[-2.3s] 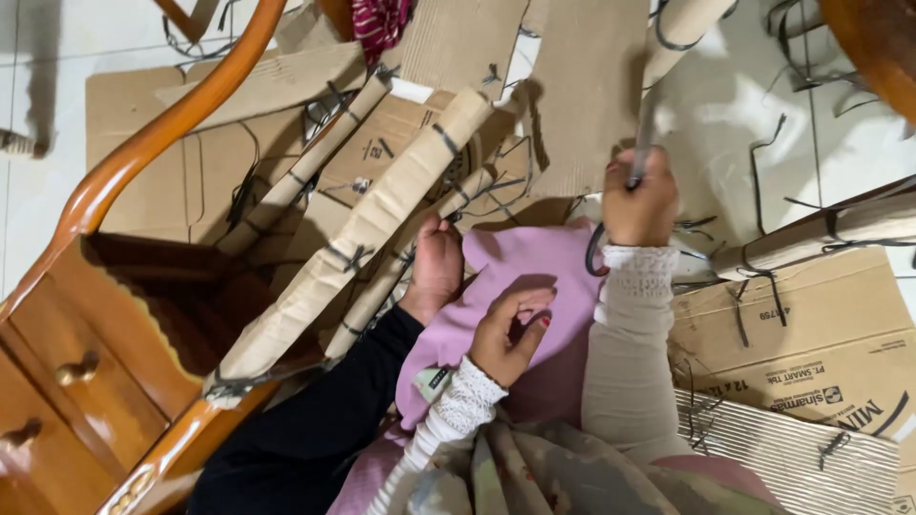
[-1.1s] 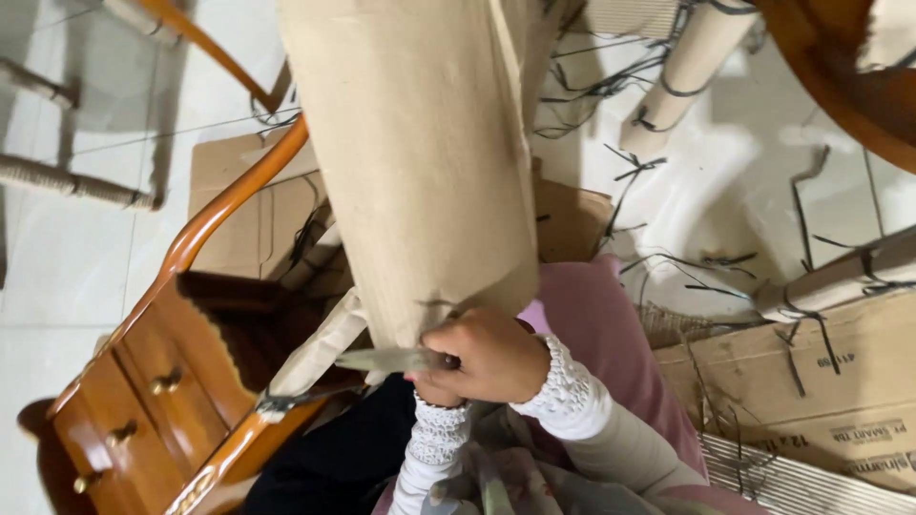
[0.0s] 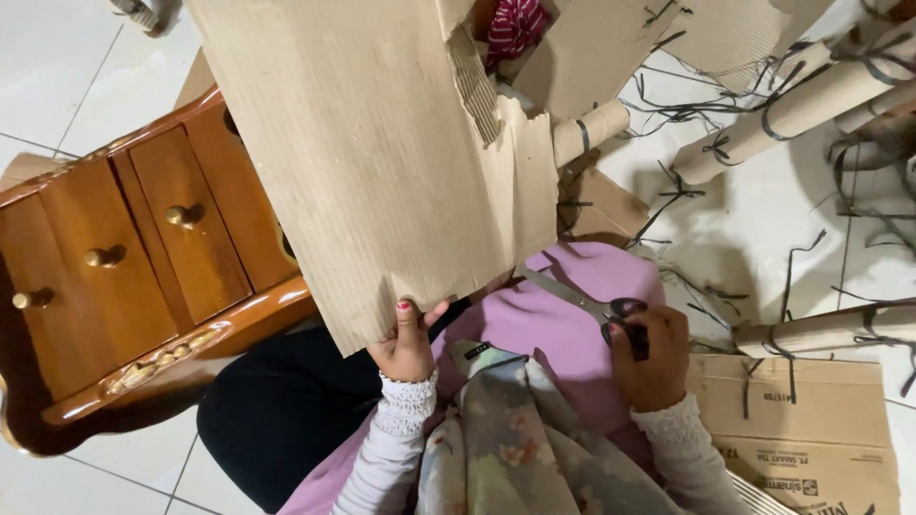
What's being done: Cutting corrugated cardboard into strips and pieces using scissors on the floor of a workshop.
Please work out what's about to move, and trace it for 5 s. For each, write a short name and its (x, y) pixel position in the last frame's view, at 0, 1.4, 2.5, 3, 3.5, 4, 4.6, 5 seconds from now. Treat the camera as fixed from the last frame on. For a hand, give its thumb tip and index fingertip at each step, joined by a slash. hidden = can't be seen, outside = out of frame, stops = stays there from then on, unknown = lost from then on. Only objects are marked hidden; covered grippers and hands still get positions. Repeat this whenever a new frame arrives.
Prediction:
black-handled scissors: (598, 309) (519, 390) (497, 363) (499, 365) (503, 354) (511, 360) (502, 365) (511, 357)
large torn cardboard sheet: (379, 143) (442, 190) (423, 206) (413, 203) (448, 191) (449, 184) (451, 180) (464, 181)
left hand: (402, 304)/(378, 286) (448, 316)/(431, 297) (465, 322)/(433, 296) (451, 323)/(425, 302) (482, 342)/(476, 317) (492, 347)/(501, 358) (492, 349)/(487, 325) (500, 356)/(498, 335)
right hand: (614, 324)/(630, 322) (572, 472)/(517, 384) (510, 420)/(508, 384) (497, 406)/(513, 388) (520, 414)/(494, 358) (525, 409)/(496, 349) (503, 405)/(507, 391) (510, 408)/(494, 367)

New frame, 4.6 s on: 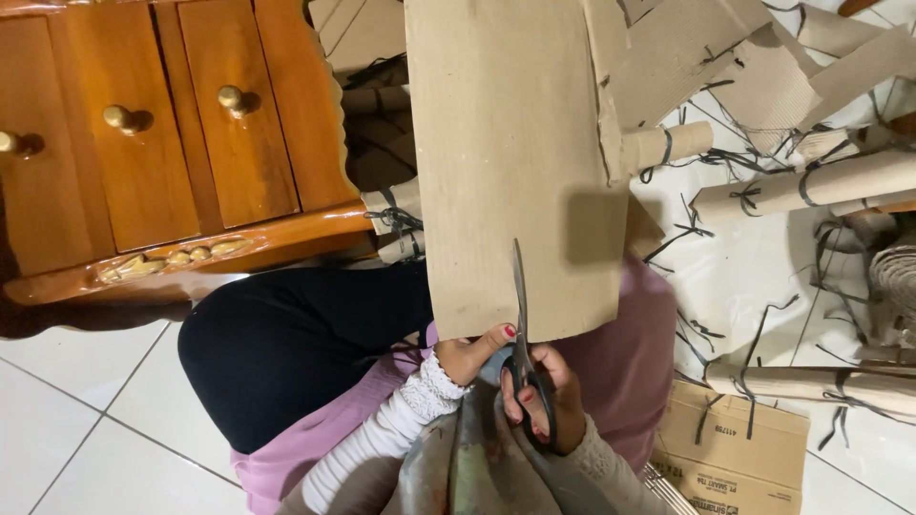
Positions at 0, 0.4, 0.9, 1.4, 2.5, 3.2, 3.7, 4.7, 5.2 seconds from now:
black-handled scissors: (524, 348) (530, 342) (535, 341) (530, 357) (516, 360) (514, 358) (516, 355) (517, 366) (547, 385)
large torn cardboard sheet: (512, 150) (524, 155) (519, 159) (481, 163) (470, 174) (466, 169) (467, 171) (465, 170) (489, 180)
left hand: (509, 330)/(506, 305) (514, 339)/(513, 317) (478, 368)/(495, 316) (469, 318)/(472, 314) (450, 314)/(455, 310) (453, 311)/(457, 308) (458, 313)/(461, 319) (450, 308)/(454, 302) (457, 297)/(470, 268)
right hand: (521, 387)/(519, 374) (522, 391)/(508, 348) (548, 378)/(527, 363) (543, 393)/(543, 400) (518, 404)/(541, 406) (522, 413)/(515, 400) (509, 399)/(523, 407) (535, 391)/(517, 395) (569, 446)/(558, 414)

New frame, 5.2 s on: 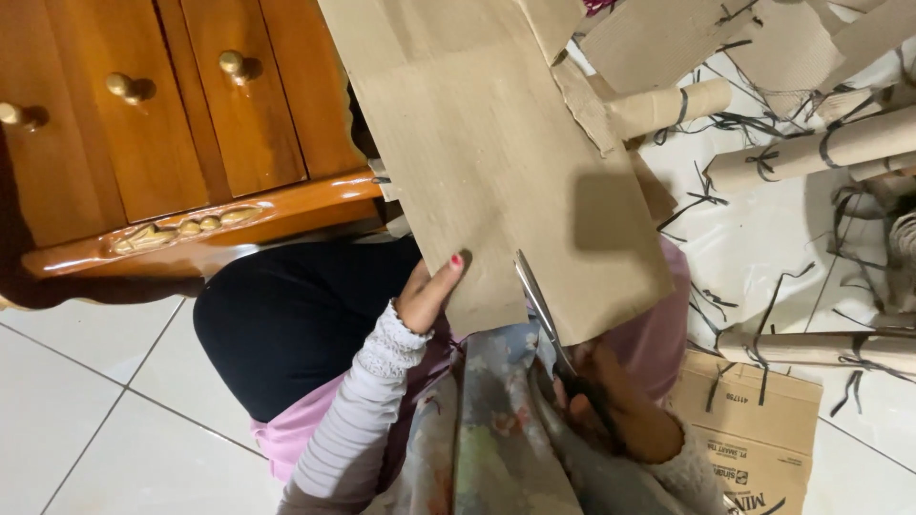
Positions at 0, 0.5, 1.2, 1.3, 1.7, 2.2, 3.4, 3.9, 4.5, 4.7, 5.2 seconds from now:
black-handled scissors: (555, 348) (540, 345) (529, 327) (529, 326) (541, 308) (533, 307) (552, 300) (548, 300) (550, 295) (538, 301) (533, 305)
large torn cardboard sheet: (494, 143) (492, 146) (491, 139) (492, 137) (502, 140) (498, 136) (546, 136) (543, 135) (544, 134) (499, 138) (509, 148)
left hand: (464, 263)/(476, 235) (470, 257)/(478, 240) (476, 263)/(483, 250) (474, 262)/(482, 250) (479, 268)/(487, 261) (482, 263)/(486, 263) (501, 288)/(509, 282) (496, 295)/(510, 275) (499, 305)/(513, 282) (474, 272)/(479, 246) (457, 234)/(464, 212)
right hand: (577, 405)/(566, 376) (563, 376)/(547, 382) (532, 350)/(527, 373) (529, 347)/(526, 374) (566, 351)/(548, 346) (528, 348)/(543, 341) (559, 358)/(560, 331) (533, 349)/(559, 340) (541, 353)/(563, 328) (538, 359)/(558, 335) (530, 356)/(556, 336)

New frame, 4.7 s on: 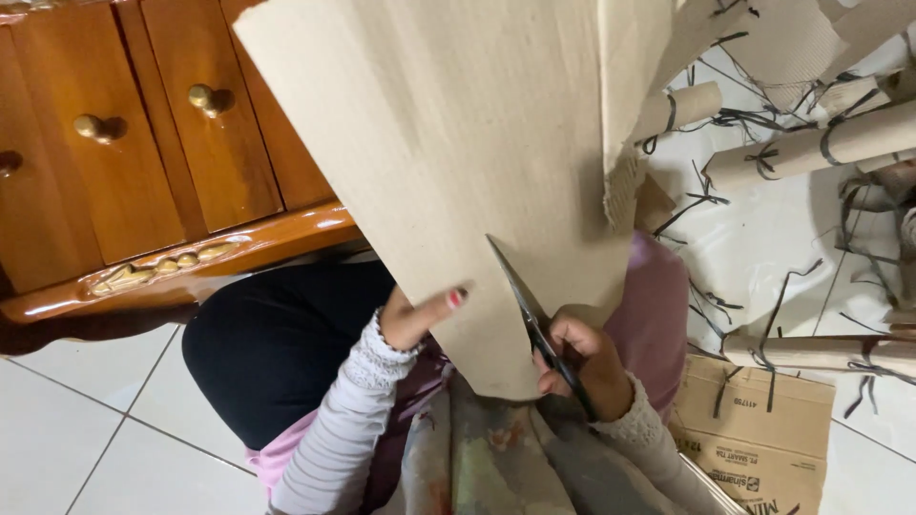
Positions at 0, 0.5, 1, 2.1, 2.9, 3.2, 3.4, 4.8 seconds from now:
black-handled scissors: (534, 326) (528, 331) (525, 335) (539, 342) (534, 326) (532, 314) (532, 314) (531, 306)
large torn cardboard sheet: (487, 164) (496, 175) (499, 179) (535, 193) (548, 204) stops
left hand: (467, 301)/(471, 274) (448, 264)/(454, 240) (446, 268)/(451, 240) (474, 308)/(481, 284) (478, 315)/(487, 290) (484, 302)/(484, 304) (486, 305)/(487, 303) (496, 308)/(496, 302)
right hand: (535, 387)/(555, 360) (526, 386)/(553, 362) (511, 380)/(538, 370) (527, 396)/(558, 366) (528, 390)/(560, 354) (518, 369)/(557, 342) (510, 360)/(556, 351) (510, 358)/(548, 331)

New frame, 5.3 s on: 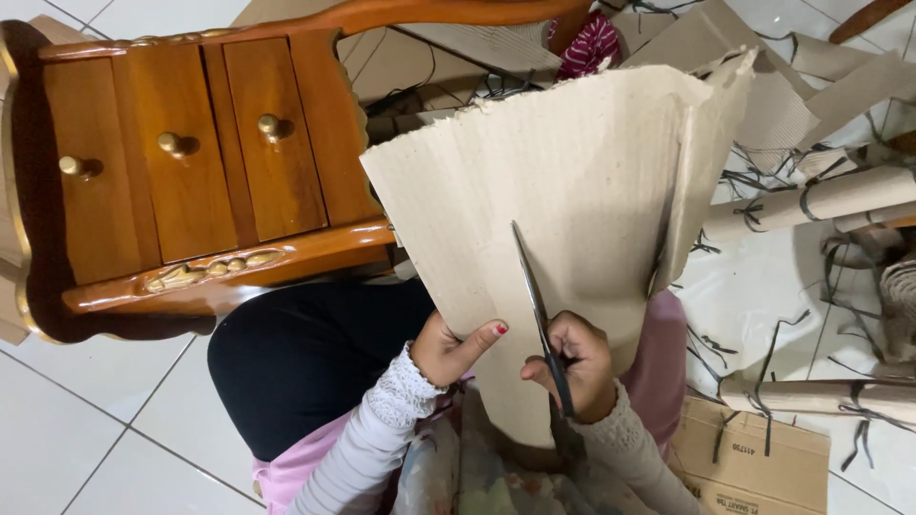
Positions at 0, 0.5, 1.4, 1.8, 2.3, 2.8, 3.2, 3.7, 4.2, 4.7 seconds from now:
black-handled scissors: (542, 322) (541, 319) (540, 314) (538, 309) (535, 297) (529, 291) (523, 283) (514, 270) (523, 280) (530, 287)
large torn cardboard sheet: (558, 232) (562, 234) (567, 234) (560, 230) (558, 230) (555, 224) (552, 219) (546, 214) (579, 222) (590, 231)
right hand: (518, 361)/(558, 356) (516, 362)/(555, 352) (517, 354)/(555, 342) (516, 357)/(554, 341) (512, 341)/(552, 334) (512, 354)/(544, 319) (500, 336)/(541, 317) (489, 306)/(531, 314) (485, 315)/(523, 302) (505, 328)/(545, 305)

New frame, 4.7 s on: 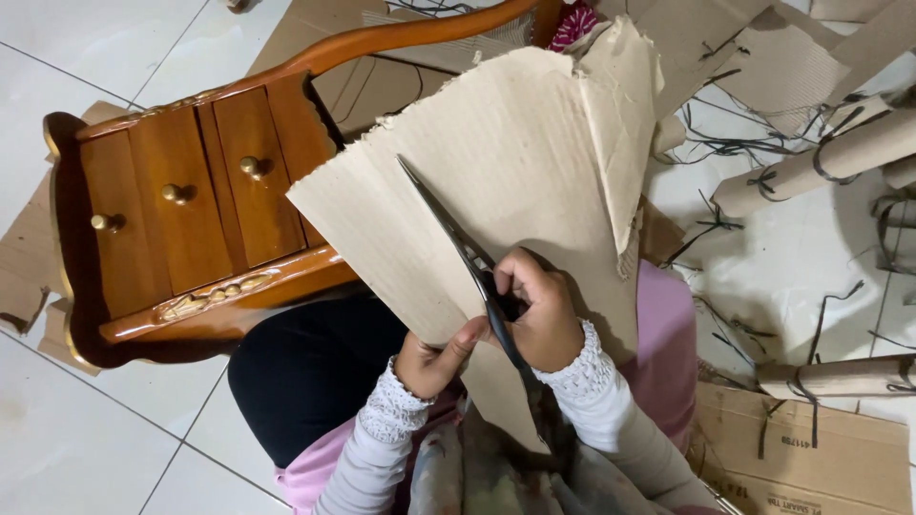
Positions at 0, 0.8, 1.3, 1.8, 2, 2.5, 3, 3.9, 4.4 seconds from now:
black-handled scissors: (479, 279) (458, 263) (452, 250) (447, 248) (442, 239) (506, 228) (492, 259) (530, 222) (541, 217)
large torn cardboard sheet: (501, 217) (461, 232) (434, 224) (451, 223) (467, 216) (449, 204) stops
long cardboard strip: hidden hidden hidden hidden hidden (393, 278) (401, 242) (294, 202) (266, 203)
left hand: (482, 320)/(484, 312) (472, 333)/(479, 320) (470, 343)/(476, 329) (474, 342)/(481, 326) (478, 342)/(480, 325) (477, 323)/(464, 320) (482, 310)/(466, 300) (350, 263)/(295, 237) (499, 355)/(485, 347)
right hand: (456, 320)/(499, 295) (429, 313)/(471, 289) (434, 307)/(471, 268) (427, 297)/(467, 266) (420, 282)/(462, 263) (484, 265)/(517, 266) (497, 303)/(526, 280) (516, 264)/(547, 258) (525, 259)/(552, 259)

